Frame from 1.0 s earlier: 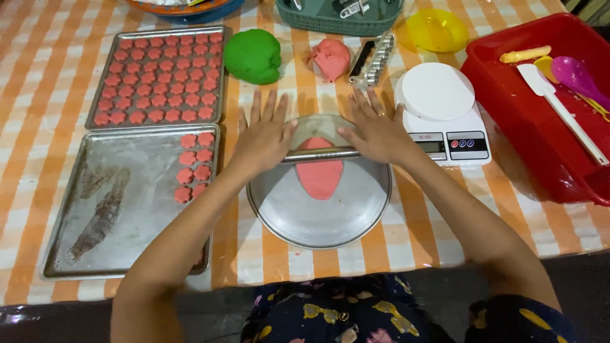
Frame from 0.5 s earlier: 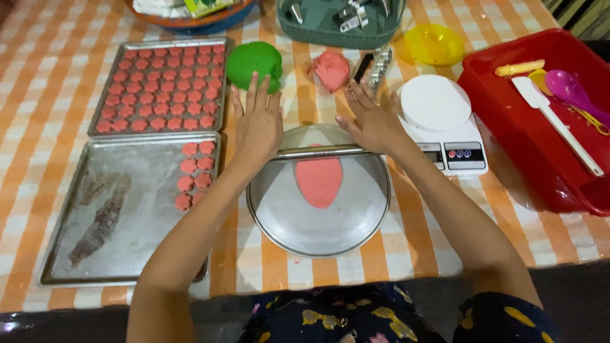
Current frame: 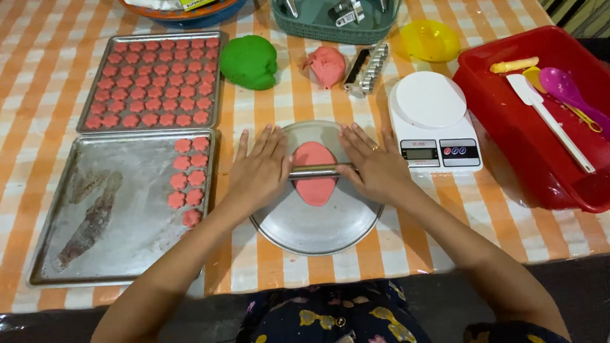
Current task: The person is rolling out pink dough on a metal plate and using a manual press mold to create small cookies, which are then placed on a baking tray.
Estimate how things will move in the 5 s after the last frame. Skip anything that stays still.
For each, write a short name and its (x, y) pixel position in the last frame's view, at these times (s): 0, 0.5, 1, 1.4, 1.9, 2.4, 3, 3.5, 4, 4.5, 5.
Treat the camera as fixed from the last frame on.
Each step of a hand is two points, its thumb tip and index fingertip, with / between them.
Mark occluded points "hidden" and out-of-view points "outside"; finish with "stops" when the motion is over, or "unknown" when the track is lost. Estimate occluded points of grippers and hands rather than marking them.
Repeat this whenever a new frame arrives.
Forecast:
steel rolling pin: (318, 171) (323, 191) (319, 165) (315, 143) (314, 143) (319, 164) (323, 184) (327, 200) (321, 174) (315, 144) (319, 164)
left hand: (291, 157)/(285, 139) (296, 210)/(287, 174) (302, 146)/(291, 123) (275, 99)/(268, 80) (277, 93)/(273, 80) (295, 150)/(294, 127) (299, 204)/(291, 170) (306, 242)/(295, 196) (306, 174)/(291, 146) (278, 97)/(269, 85) (291, 142)/(286, 125)
right hand: (335, 167)/(337, 138) (354, 210)/(348, 176) (333, 146)/(342, 113) (338, 92)/(349, 57) (335, 101)/(339, 78) (332, 162)/(336, 127) (348, 208)/(345, 171) (355, 230)/(349, 198) (337, 165)/(340, 136) (336, 99)/(339, 78) (337, 150)/(334, 135)

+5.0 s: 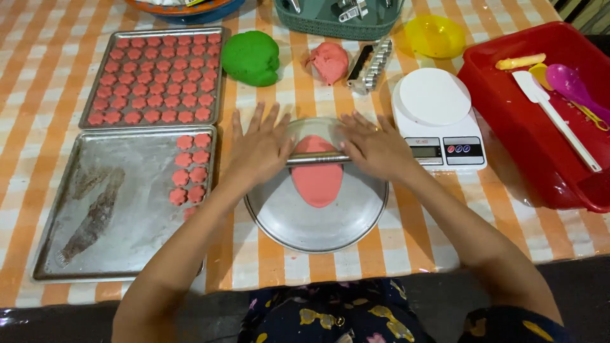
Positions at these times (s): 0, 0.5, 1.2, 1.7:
steel rolling pin: (320, 158) (326, 187) (323, 162) (311, 137)
left hand: (293, 136)/(288, 119) (298, 209)/(285, 172) (303, 156)/(286, 129) (284, 91)/(268, 74)
right hand: (338, 144)/(336, 129) (357, 217)/(348, 180) (332, 163)/(335, 126) (319, 106)/(324, 73)

